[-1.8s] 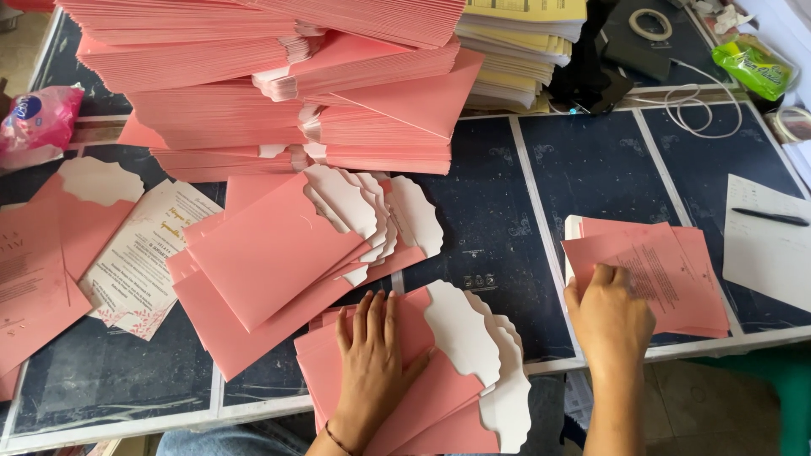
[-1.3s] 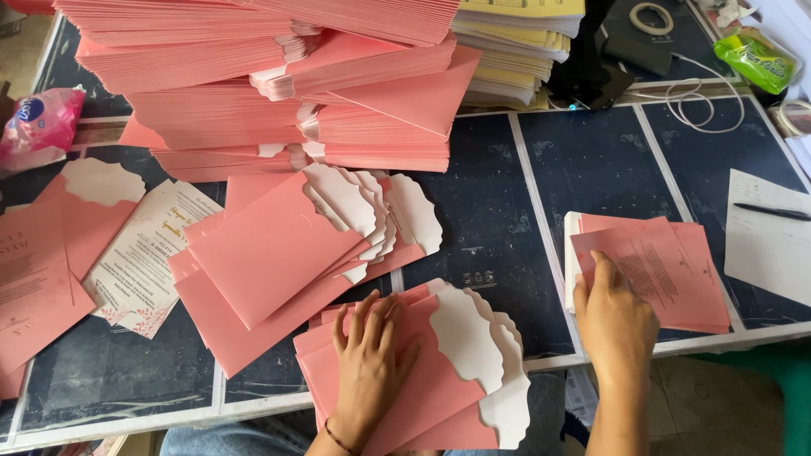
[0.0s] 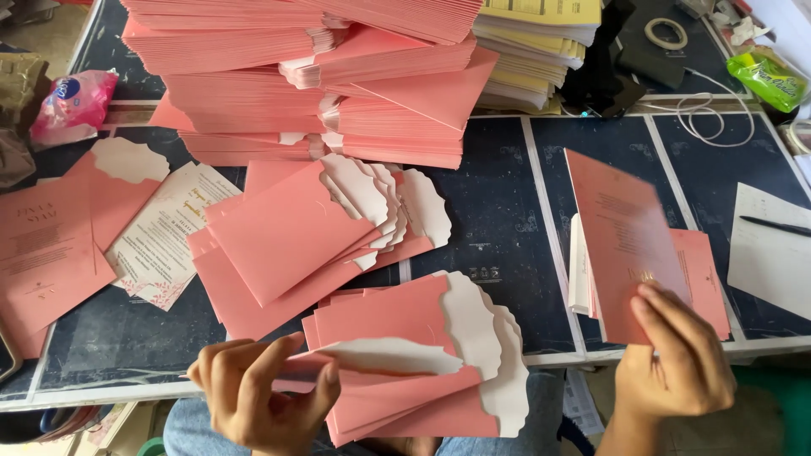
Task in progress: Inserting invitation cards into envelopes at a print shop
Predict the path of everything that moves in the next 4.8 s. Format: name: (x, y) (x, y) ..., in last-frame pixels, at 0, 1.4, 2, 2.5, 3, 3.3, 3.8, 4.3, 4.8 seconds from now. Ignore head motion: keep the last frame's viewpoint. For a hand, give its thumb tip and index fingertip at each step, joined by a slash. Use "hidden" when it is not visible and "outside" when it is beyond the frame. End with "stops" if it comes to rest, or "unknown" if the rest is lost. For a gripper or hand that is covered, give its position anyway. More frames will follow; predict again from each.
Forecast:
pink envelope with scalloped flap: (348, 367) (336, 364) (321, 367) (364, 367) (331, 347) (337, 347) (336, 351) (356, 351) (407, 324)
pink and white invitation card: (627, 247) (530, 276) (528, 282) (541, 278) (490, 315) (498, 322) (503, 323) (477, 332) (509, 314)
left hand: (338, 355)/(297, 339) (351, 340)/(325, 302) (327, 348)/(290, 307) (384, 338)/(374, 306) (370, 316)/(353, 283) (374, 313)/(356, 286) (377, 309)/(360, 287) (398, 315)/(381, 294) (388, 310)/(338, 268)
right hand: (641, 295)/(639, 302) (542, 328)/(581, 343) (575, 324)/(622, 325) (587, 310)/(676, 264) (548, 331)/(599, 283) (561, 333)/(611, 284) (570, 329)/(615, 278) (526, 341)/(566, 284) (515, 334)/(553, 279)

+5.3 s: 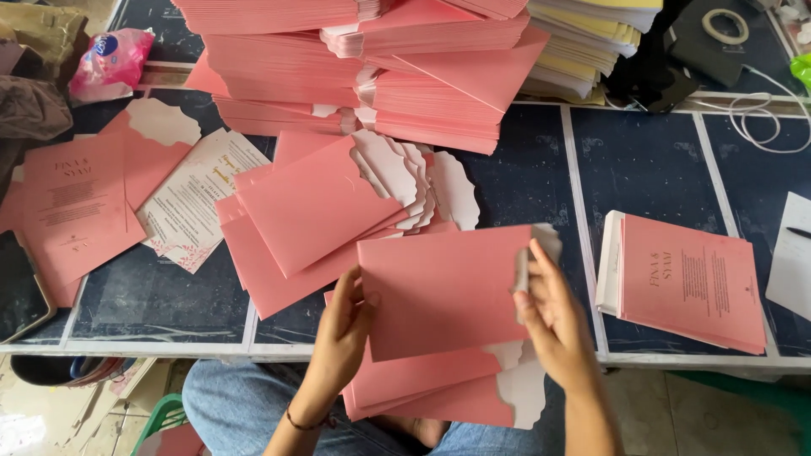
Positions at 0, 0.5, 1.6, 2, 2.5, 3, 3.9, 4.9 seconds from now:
pink envelope with scalloped flap: (454, 291) (310, 200) (310, 200) (310, 200) (310, 200) (310, 200) (310, 200) hidden
pink envelope with scalloped flap: (424, 367) (424, 367) (420, 333) (417, 328) (390, 308) (392, 316) (463, 272) (316, 203)
pink and white invitation card: (688, 279) (688, 279) (681, 270) (706, 252) (579, 258) (517, 302) (538, 273) hidden
left hand: (372, 303)/(371, 264) (283, 241)/(216, 201) (456, 299)/(436, 260) (468, 287)/(427, 255) (432, 263)/(414, 225) (441, 271)/(416, 230) (400, 295)/(372, 252) (427, 282)/(416, 235)
right hand: (518, 297)/(533, 244) (608, 280)/(654, 270) (650, 304)/(662, 268) (735, 298)/(789, 275) (627, 283)/(710, 238) (558, 317)/(603, 263) (512, 310)/(547, 244) (624, 291)/(636, 269)

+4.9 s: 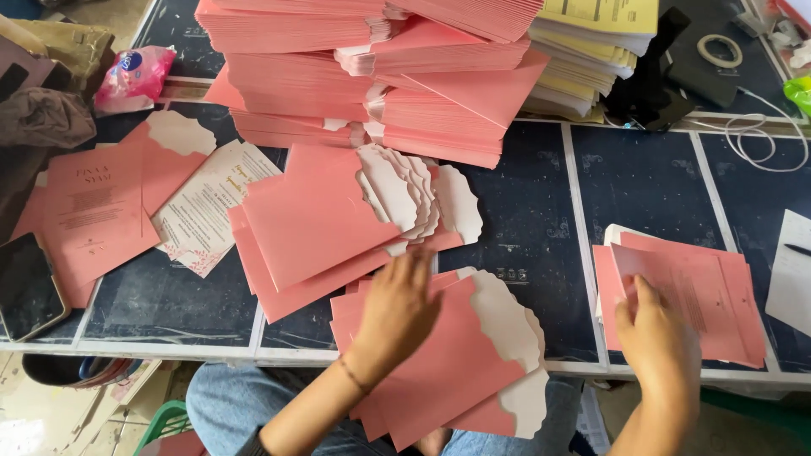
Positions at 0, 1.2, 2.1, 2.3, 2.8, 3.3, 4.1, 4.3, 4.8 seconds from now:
pink envelope with scalloped flap: (444, 355) (428, 344) (402, 312) (407, 311) (455, 279) (450, 284) (323, 209) stops
pink and white invitation card: (672, 298) (615, 281) (554, 313) (516, 313) (551, 285) (516, 269) hidden hidden hidden
pink envelope with scalloped flap: hidden hidden (442, 365) (442, 365) (442, 365) (442, 365) (447, 329) (446, 332) (429, 326)
pink and white invitation card: hidden hidden (668, 293) (668, 293) (668, 293) (668, 293) (660, 299) (643, 288) (640, 277)
left hand: (435, 291)/(426, 245) (473, 291)/(454, 270) (466, 286)/(461, 243) (478, 282)/(467, 240) (390, 286)/(359, 244) (376, 310)/(371, 274) (477, 335)/(457, 272) (469, 314)/(462, 269) (474, 301)/(459, 262)
right hand: (629, 307)/(641, 286) (660, 310)/(744, 269) (599, 334)/(651, 284) (551, 332)/(594, 281) (551, 310)/(595, 258) (570, 294)/(578, 257) (608, 300)/(632, 309) (650, 318)/(652, 295) (719, 330)/(752, 290)

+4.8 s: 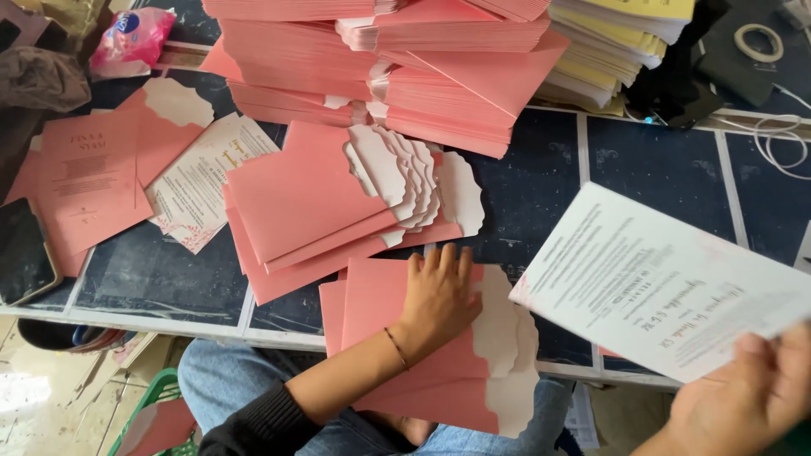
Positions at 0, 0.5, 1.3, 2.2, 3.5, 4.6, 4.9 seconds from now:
pink envelope with scalloped flap: (428, 319) (402, 298) (402, 292) (458, 287) (349, 192) stops
pink and white invitation card: (659, 285) (582, 295) (563, 306) (528, 288) hidden hidden hidden
pink envelope with scalloped flap: hidden (427, 375) (427, 375) (427, 375) (425, 316) (433, 297) (444, 293)
pink and white invitation card: hidden (664, 297) (664, 297) (664, 297) (655, 267) (574, 290) (580, 279)
left hand: (478, 294)/(465, 253) (450, 267)/(443, 232) (466, 272)/(462, 240) (397, 288)/(389, 256) (470, 298)/(444, 251) (500, 297)/(478, 236) (489, 314)/(448, 241)
right hand: (740, 346)/(782, 306) (629, 318)/(708, 274) (605, 327)/(667, 271) (514, 318)/(546, 255) (728, 320)/(733, 290) (590, 321)/(644, 271) (555, 314)/(587, 267)

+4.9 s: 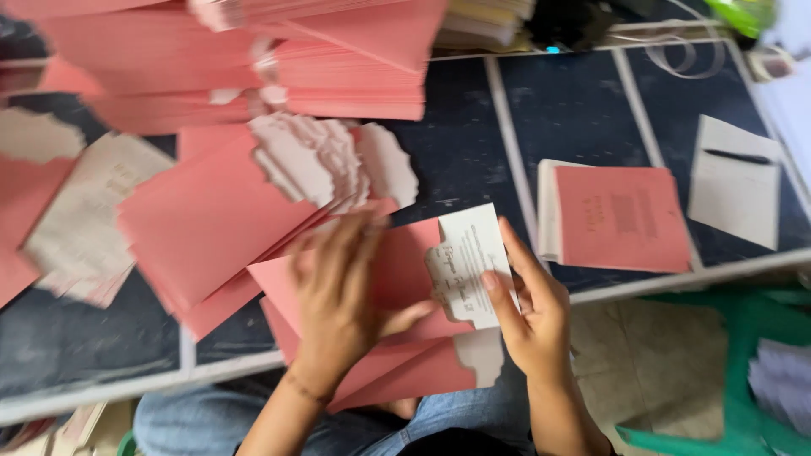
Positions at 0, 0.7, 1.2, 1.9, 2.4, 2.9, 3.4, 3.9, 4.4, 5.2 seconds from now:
pink envelope with scalloped flap: (374, 285) (336, 236) (226, 219) (226, 219) (226, 219) (226, 219) (226, 219) (226, 219) hidden hidden
pink envelope with scalloped flap: (380, 357) (380, 357) (380, 357) (371, 299) (331, 295) (328, 303) (366, 260) (387, 262) (253, 206) (253, 206)
pink and white invitation card: (618, 218) (618, 218) (618, 216) (530, 218) (517, 260) (513, 268) (504, 247) (462, 240) hidden hidden
pink envelope with scalloped flap: hidden hidden hidden hidden (375, 356) (375, 356) (375, 356) (375, 356) (375, 356) (371, 297)
pink and white invitation card: hidden hidden hidden (629, 222) (629, 222) (629, 222) (629, 222) (629, 222) (629, 222) (531, 220)
left hand: (426, 294)/(365, 230) (261, 281)/(246, 253) (297, 248)/(262, 213) (414, 273)/(379, 229) (408, 276)/(362, 221) (419, 284)/(378, 230) (353, 272)/(259, 229) (312, 289)/(287, 243) (256, 257)/(208, 213) (408, 280)/(369, 225)
right hand: (490, 278)/(511, 224) (531, 226)/(560, 185) (573, 236)/(595, 215) (584, 230)/(638, 180) (577, 268)/(626, 214) (573, 277)/(612, 220) (534, 263)/(573, 207) (474, 261)/(478, 215) (575, 233)/(614, 218) (586, 243)/(633, 188)

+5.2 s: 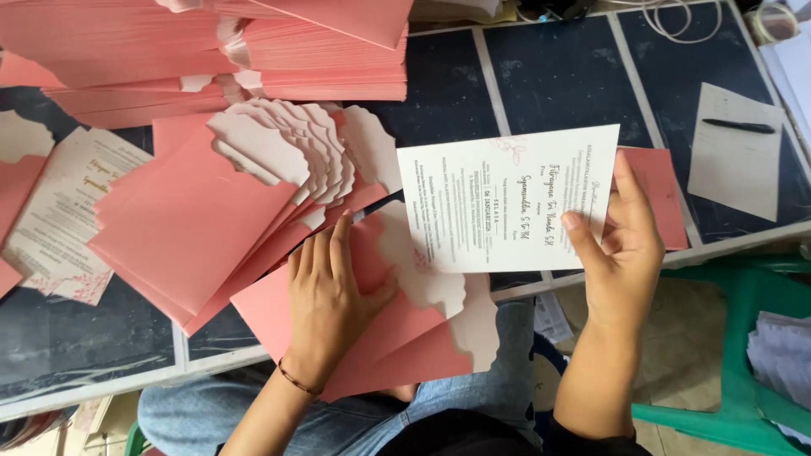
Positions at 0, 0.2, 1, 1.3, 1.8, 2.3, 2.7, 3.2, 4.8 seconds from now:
pink envelope with scalloped flap: (348, 291) (325, 285) (341, 292) (356, 284) (391, 256) (265, 216) (248, 209) stops
pink and white invitation card: (509, 203) (486, 235) (470, 255) (460, 257) (463, 243) (345, 169) (293, 173) hidden hidden
pink envelope with scalloped flap: (399, 336) (399, 336) (399, 336) (399, 336) (399, 336) (399, 336) (399, 336) (433, 283) hidden
pink and white invitation card: (656, 196) (656, 196) (656, 196) (656, 196) (656, 196) (656, 196) (656, 196) (657, 190) outside
left hand: (391, 270)/(345, 216) (390, 272)/(343, 217) (405, 278)/(363, 230) (413, 295)/(354, 223) (323, 276)/(289, 236) (197, 279)/(201, 264) (296, 250)/(262, 213) (416, 284)/(360, 236) unknown
right hand: (570, 222)/(617, 162) (553, 242)/(594, 179) (511, 269)/(541, 210) (489, 272)/(512, 216) (438, 279)/(469, 206) (544, 207)/(582, 182) (553, 208)/(595, 192) (559, 240)/(574, 199) outside

